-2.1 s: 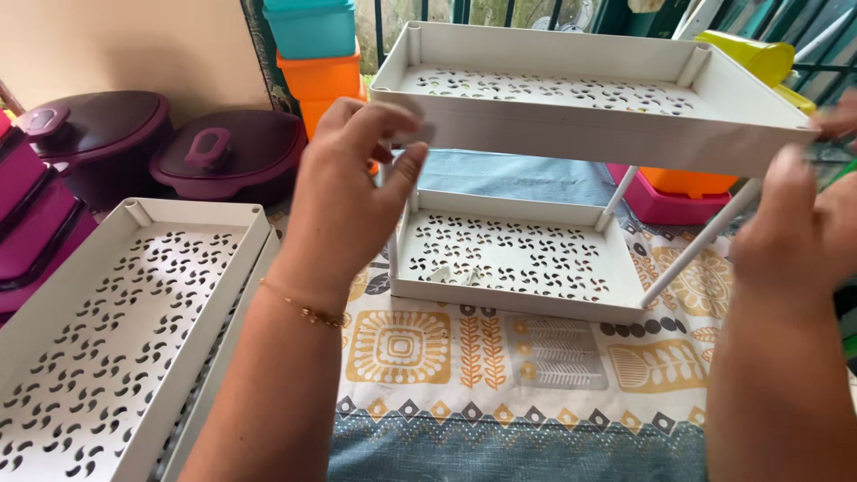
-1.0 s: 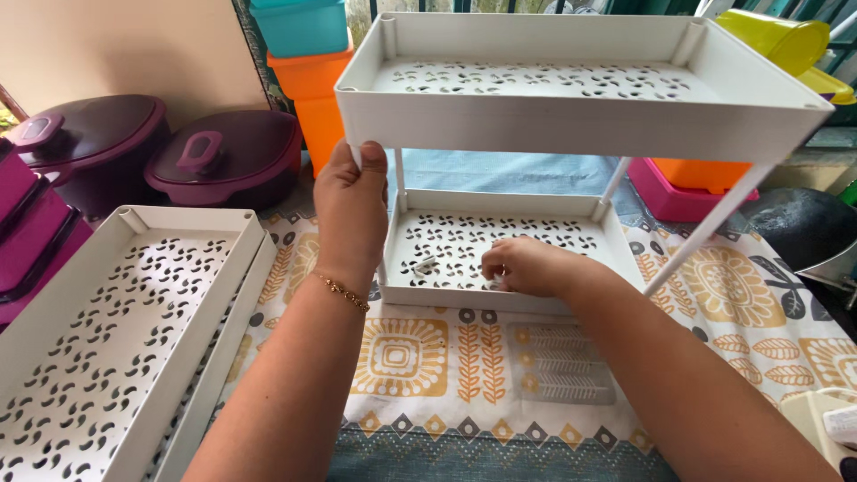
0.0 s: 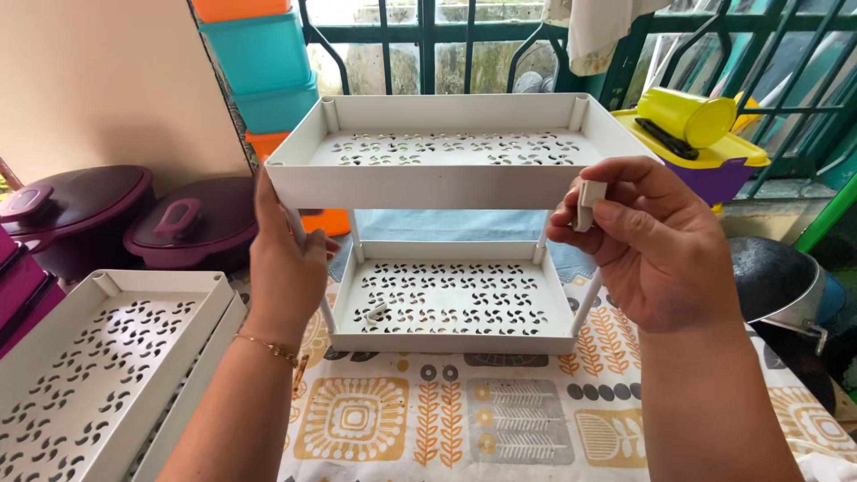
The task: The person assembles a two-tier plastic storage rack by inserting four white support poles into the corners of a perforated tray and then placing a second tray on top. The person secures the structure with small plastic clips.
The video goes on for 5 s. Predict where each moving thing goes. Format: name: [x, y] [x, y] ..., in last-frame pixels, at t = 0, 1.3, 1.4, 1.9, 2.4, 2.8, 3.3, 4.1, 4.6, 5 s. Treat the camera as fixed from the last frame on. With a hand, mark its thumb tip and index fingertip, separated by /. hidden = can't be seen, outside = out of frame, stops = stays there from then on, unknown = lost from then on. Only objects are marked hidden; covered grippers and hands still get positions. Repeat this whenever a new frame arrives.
white two-tier plastic rack: [449, 221] [465, 236] [466, 235] [465, 233] [461, 232] [463, 233] [453, 232] [467, 223] stops
small white plastic hook clip: [588, 204] [652, 182] [655, 179] [626, 184] [632, 183] [624, 194] [612, 204] [611, 195] stops
left hand: [317, 235]/[263, 164] [338, 258]/[306, 192] [341, 252]/[301, 180] [329, 227]/[296, 153] [328, 226]/[299, 159] [327, 225]/[299, 159] [320, 227]/[278, 152] [413, 336]/[409, 330] [416, 325]/[398, 326] [422, 332]/[397, 348]
right hand: [607, 204]/[593, 175] [658, 165]/[661, 154] [658, 167]/[663, 154] [640, 169]/[645, 167] [645, 166]/[648, 169] [635, 176]/[638, 172] [627, 188]/[631, 183] [451, 330]/[438, 324] [444, 334]/[436, 336] [435, 333]/[438, 333]

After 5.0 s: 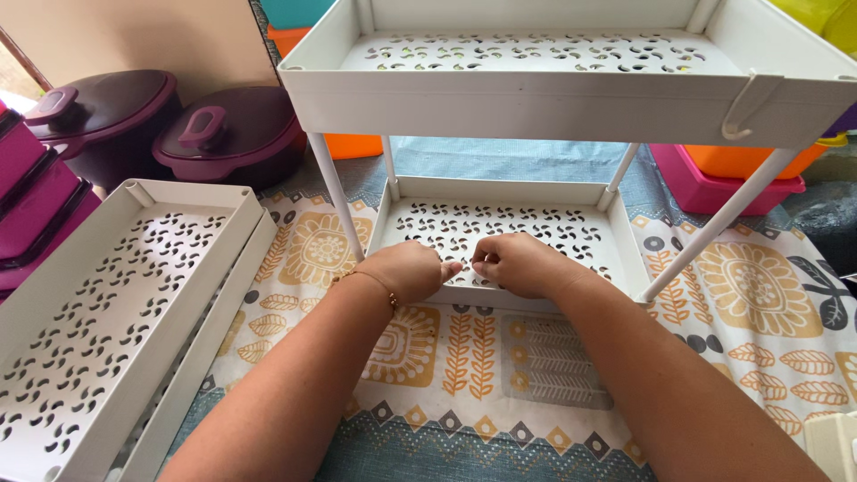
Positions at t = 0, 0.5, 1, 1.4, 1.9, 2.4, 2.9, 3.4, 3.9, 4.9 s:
small white plastic hook clip: hidden hidden hidden [521, 200] [673, 143] [652, 73] [578, 80] [570, 106] [584, 106] [584, 106]
small white plastic hook clip: hidden hidden hidden [464, 256] [422, 197] [366, 119] [360, 125] [365, 131] [492, 184] [367, 56]
left hand: [460, 266]/[431, 279] [465, 308]/[468, 294] [473, 258]/[474, 251] [491, 214]/[514, 216] [446, 174]/[460, 153] [390, 138]/[399, 63] [399, 134]/[392, 96] [403, 139]/[401, 97] [482, 179]/[476, 168] [355, 99]/[310, 22]
right hand: [474, 267]/[477, 267] [486, 277]/[473, 282] [483, 250]/[471, 253] [522, 226]/[525, 185] [670, 151]/[709, 124] [658, 76]/[681, 45] [589, 66]/[589, 44] [595, 74]/[574, 55] [515, 182]/[506, 159] [397, 34]/[390, 21]

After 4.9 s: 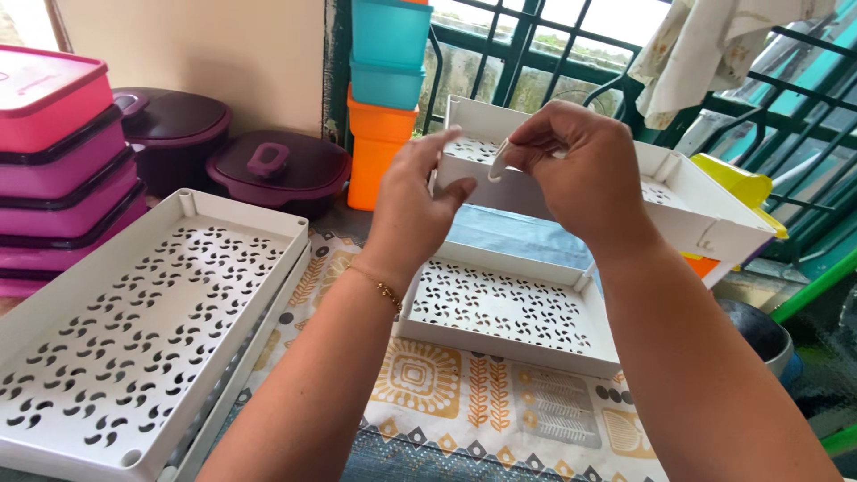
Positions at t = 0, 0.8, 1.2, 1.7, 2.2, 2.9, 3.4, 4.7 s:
small white plastic hook clip: [499, 159] [478, 187] [501, 178] stops
left hand: [471, 180]/[457, 129] [457, 184]/[461, 141] [460, 183]/[464, 152] [471, 180]/[474, 152] [472, 178]/[472, 150] [462, 196]/[449, 142] [460, 216]/[436, 223] [457, 215]/[430, 223]
right hand: [513, 149]/[514, 142] [481, 167]/[485, 161] [832, 93]/[764, 83] [801, 150]/[759, 104] [745, 157]/[724, 114] [702, 170]/[688, 127] unknown

